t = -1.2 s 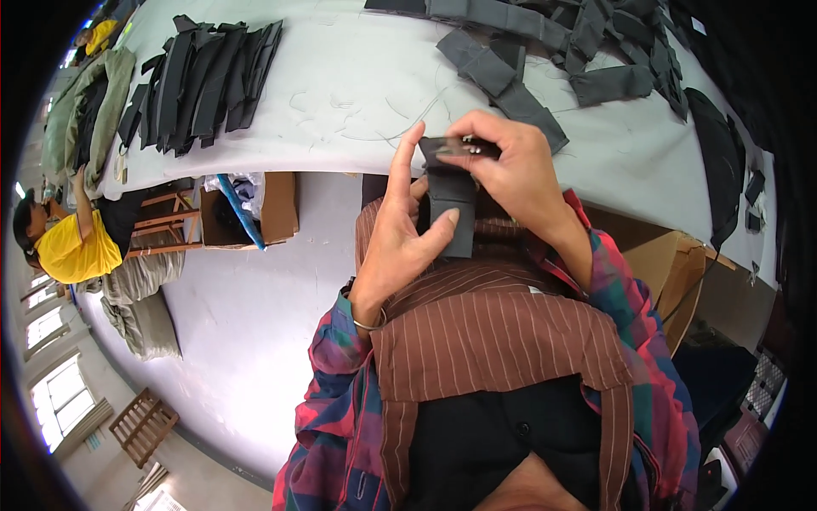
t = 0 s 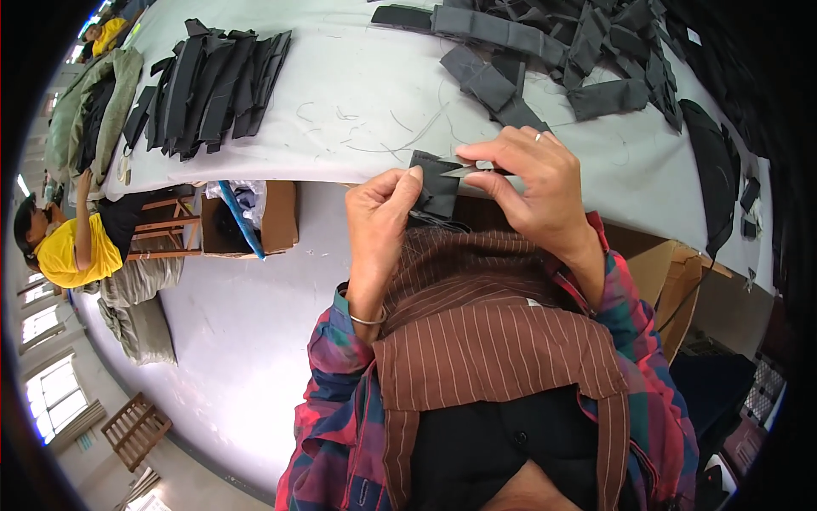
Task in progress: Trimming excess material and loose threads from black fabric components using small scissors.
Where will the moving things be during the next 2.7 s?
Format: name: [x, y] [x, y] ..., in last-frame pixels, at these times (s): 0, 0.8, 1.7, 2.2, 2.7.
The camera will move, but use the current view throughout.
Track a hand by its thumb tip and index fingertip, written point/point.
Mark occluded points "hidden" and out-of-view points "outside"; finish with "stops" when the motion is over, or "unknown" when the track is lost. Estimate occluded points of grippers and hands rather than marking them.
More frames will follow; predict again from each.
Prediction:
black fabric strip: [435, 190] [438, 198] [423, 198] [408, 167] [414, 166]
small thread snips: [479, 169] [465, 170] [474, 175] [504, 173] [473, 202]
left hand: [416, 168]/[428, 188] [419, 177]/[429, 195] [401, 179]/[420, 187] [402, 211]/[393, 194] [420, 196]/[399, 198]
right hand: [469, 178]/[470, 158] [461, 177]/[464, 162] [473, 182]/[479, 173] [486, 179]/[484, 163] [469, 208]/[471, 192]

